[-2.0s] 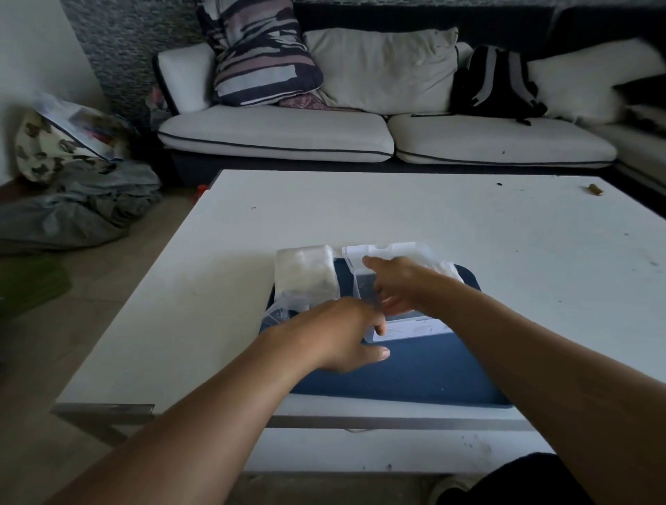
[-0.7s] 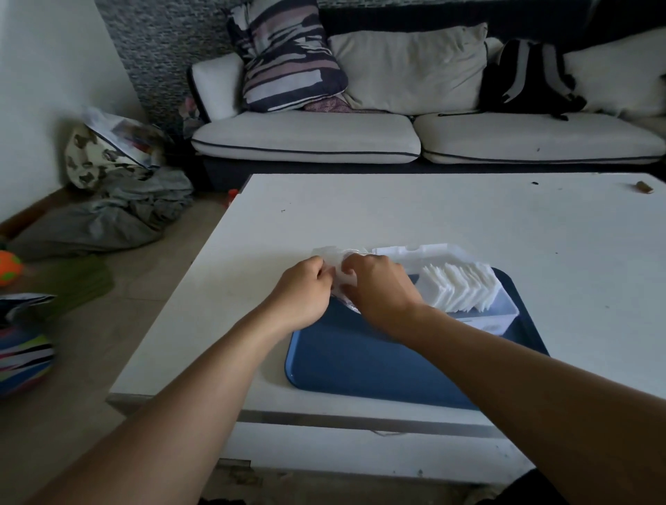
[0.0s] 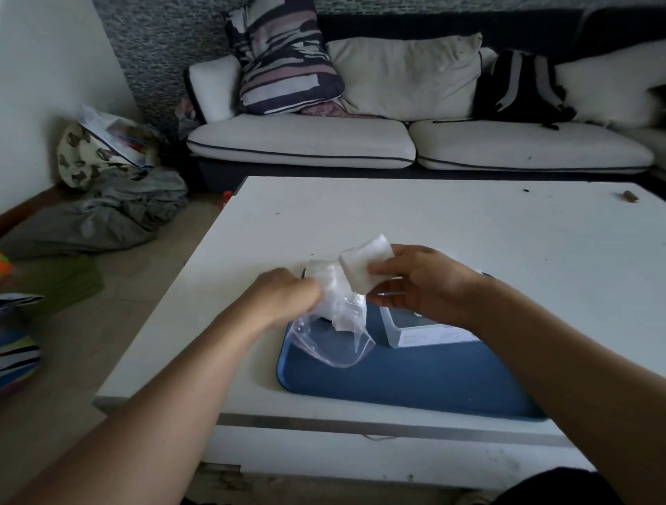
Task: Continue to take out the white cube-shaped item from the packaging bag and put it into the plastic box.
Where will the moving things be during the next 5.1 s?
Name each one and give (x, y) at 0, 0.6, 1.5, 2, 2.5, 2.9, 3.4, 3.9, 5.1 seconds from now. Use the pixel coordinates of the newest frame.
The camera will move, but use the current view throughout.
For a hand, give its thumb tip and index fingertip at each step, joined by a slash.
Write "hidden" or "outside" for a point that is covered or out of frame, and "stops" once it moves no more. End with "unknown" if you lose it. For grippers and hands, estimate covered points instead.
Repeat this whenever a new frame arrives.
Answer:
clear plastic zip bag of white pads: (331, 312) (328, 292) (328, 292) (328, 292) (328, 292) (328, 292) (333, 310) (334, 295) (329, 295)
stack of white square cotton pads: (367, 263) (359, 269) (392, 251) (414, 292) (414, 295) hidden hidden hidden hidden
left hand: (311, 300)/(306, 307) (353, 248)/(366, 246) (363, 228)/(360, 235) (408, 326)/(405, 308) (403, 338)/(405, 319) (401, 336)/(408, 321) (314, 321)/(300, 299) (337, 256)/(321, 274) (318, 260)/(307, 276)
right hand: (367, 268)/(356, 263) (357, 243)/(339, 258) (385, 239)/(395, 251) (408, 284)/(417, 261) (407, 285)/(428, 268) (406, 309)/(403, 315) (370, 282)/(363, 288) (340, 305)/(327, 260) (340, 302)/(338, 288)

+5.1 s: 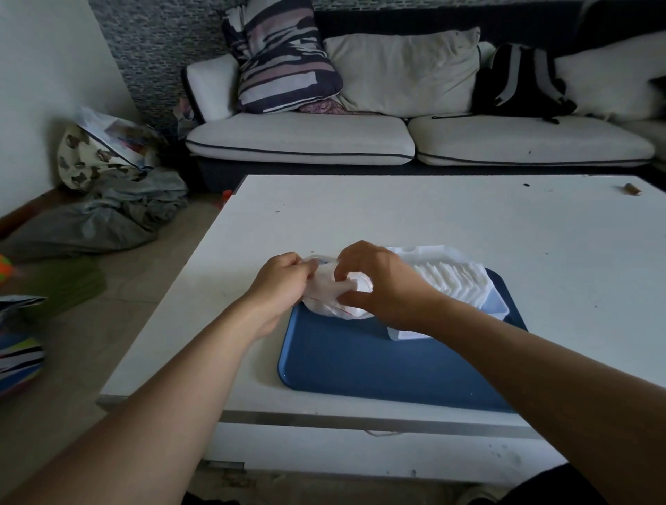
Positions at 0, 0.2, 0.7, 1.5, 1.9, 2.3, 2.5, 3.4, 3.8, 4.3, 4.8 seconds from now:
clear plastic zip bag of white pads: (329, 292) (337, 299) (341, 329) (345, 338) stops
stack of white square cotton pads: (352, 283) (347, 265) (379, 240) (347, 266) (358, 259) (364, 249) (361, 260) (353, 239) (357, 246) (351, 240) (343, 240)
left hand: (318, 257)/(307, 273) (313, 269)/(307, 280) (339, 258)/(331, 268) (337, 234)/(367, 254) (341, 236)/(363, 250) (330, 238)/(343, 249) (343, 250)/(356, 251) (350, 202)/(382, 224) (381, 241)/(389, 232) (371, 229)/(362, 224) (364, 237)/(342, 229)
right hand: (340, 299)/(338, 285) (357, 272)/(360, 262) (386, 247)/(367, 240) (357, 270)/(356, 257) (372, 256)/(366, 247) (384, 242)/(382, 232) (373, 251)/(370, 242) (387, 213)/(369, 224) (378, 230)/(365, 243) (380, 239)/(367, 240) (401, 230)/(391, 235)

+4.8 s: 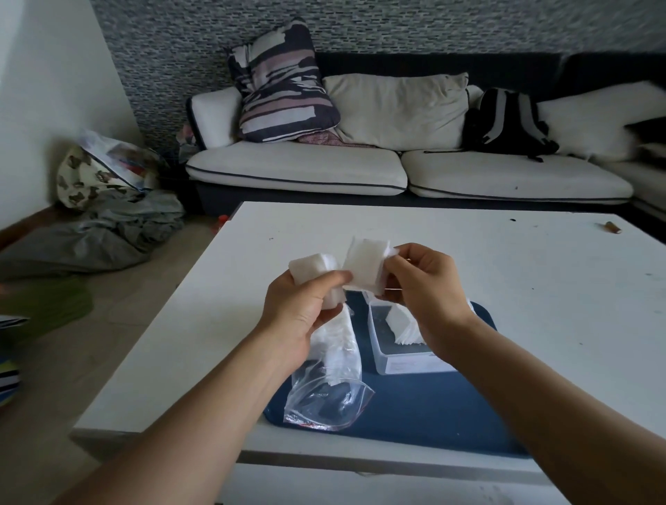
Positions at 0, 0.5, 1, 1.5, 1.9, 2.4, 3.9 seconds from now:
stack of white square cotton pads: (331, 274) (336, 274) (342, 277) (352, 292) (352, 287) (349, 282) (376, 285)
left hand: (352, 273)/(331, 263) (362, 274)/(341, 265) (331, 272)/(339, 271) (350, 270)/(367, 282) (330, 264)/(359, 274) (332, 265)/(359, 267) (385, 268)/(394, 276)
right hand: (388, 266)/(377, 271) (374, 268)/(366, 274) (372, 272)/(371, 284) (363, 282)/(371, 301) (368, 286)/(368, 287) (368, 282)/(358, 283) (360, 257)/(360, 255)

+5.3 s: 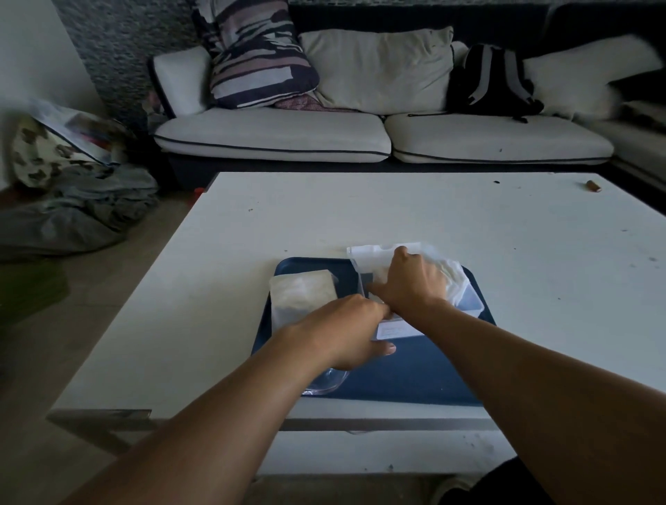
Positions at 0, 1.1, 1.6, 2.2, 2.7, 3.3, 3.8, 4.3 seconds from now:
clear plastic zip bag of white pads: (302, 304) (307, 321) (311, 281) (304, 292) (316, 302) (313, 301) (302, 290) (302, 290)
stack of white square cotton pads: hidden hidden hidden hidden (341, 300) (336, 310) (351, 258) (316, 243)
left hand: (393, 345)/(391, 321) (292, 335)/(286, 332) (299, 275)/(287, 281) (297, 279)/(283, 283) (306, 299)/(301, 285) (294, 295)/(280, 295) (294, 230)/(297, 226) (273, 208)/(318, 223)
right hand: (373, 280)/(399, 264) (324, 365)/(309, 370) (342, 280)/(319, 258) (332, 294)/(298, 268) (341, 306)/(324, 287) (339, 315)/(332, 311) (362, 255)/(355, 233) (305, 244)/(302, 231)

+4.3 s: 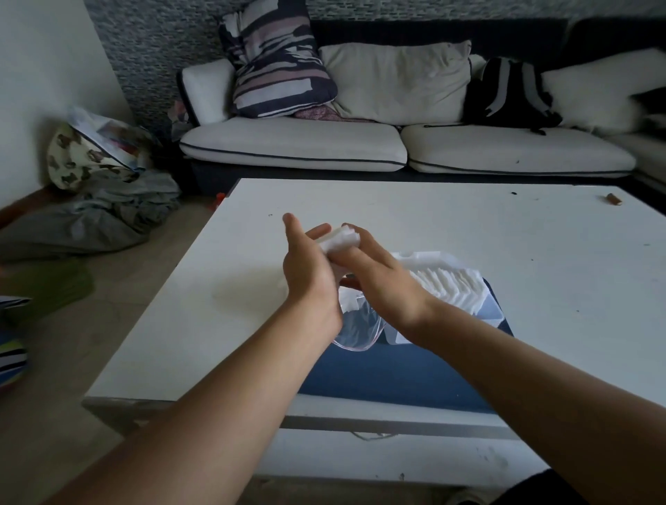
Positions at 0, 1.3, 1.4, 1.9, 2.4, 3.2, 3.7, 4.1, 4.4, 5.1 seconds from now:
clear plastic zip bag of white pads: (353, 318) (353, 318) (353, 318) (353, 318) (353, 318) (353, 318) (353, 318) (353, 318) (332, 314) (321, 307)
clear plastic box with hinged lid: (442, 295) (442, 295) (442, 295) (435, 307) (427, 297) (436, 305) stops
stack of white square cotton pads: (339, 248) (408, 277) (413, 286) (397, 297) (382, 289) (390, 288) (386, 293) stops
left hand: (300, 213)/(341, 229) (399, 319)/(390, 317) (396, 322)/(390, 326) (397, 335)/(408, 330) (390, 332)/(400, 337) (390, 329)/(393, 340) (409, 324)/(392, 276) (401, 322)/(381, 253) (304, 282)/(295, 275) (297, 281)/(295, 287)
right hand: (330, 248)/(325, 236) (390, 275)/(394, 285) (396, 291)/(394, 304) (402, 309)/(398, 312) (381, 297)/(379, 309) (409, 301)/(386, 313) (405, 292)/(396, 262) (383, 286)/(387, 260) (366, 343)/(353, 355) (343, 321)/(321, 296)

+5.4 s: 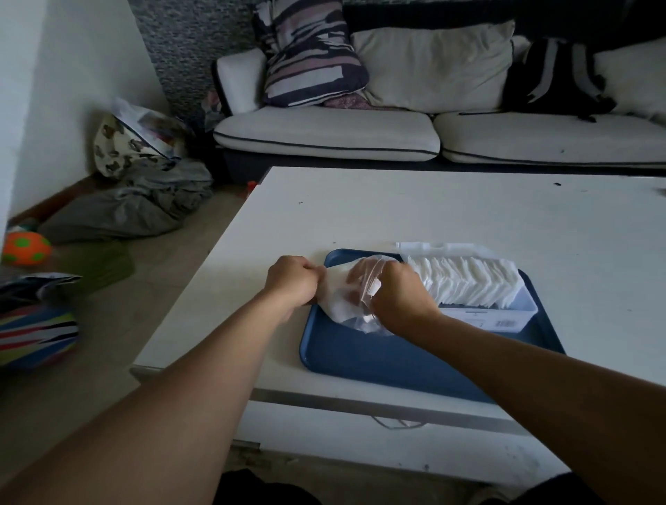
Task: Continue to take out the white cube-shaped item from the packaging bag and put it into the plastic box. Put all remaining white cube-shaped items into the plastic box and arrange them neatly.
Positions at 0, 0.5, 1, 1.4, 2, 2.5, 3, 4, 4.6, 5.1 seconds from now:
clear plastic zip bag of white pads: (350, 294) (351, 297) (374, 299) (406, 324) stops
stack of white square cotton pads: (364, 291) (362, 296) (432, 282) (445, 261) (423, 250) (416, 239) (415, 236) (422, 253) (415, 233) (424, 239)
left hand: (324, 267)/(324, 275) (328, 276)/(325, 280) (323, 277)/(323, 286) (454, 203)/(465, 262) (413, 203)/(452, 243) (399, 205)/(437, 234) (407, 195)/(440, 228) (429, 197)/(466, 233) (417, 210)/(442, 229) (416, 208)/(444, 232)
right hand: (369, 297)/(354, 284) (341, 306)/(367, 317) (436, 284)/(424, 278) (460, 250)/(433, 259) (401, 279)/(404, 224) (401, 268)/(408, 215) (452, 207)/(446, 203) (433, 231)/(433, 219) (437, 225)/(440, 224) (433, 220)/(435, 207)

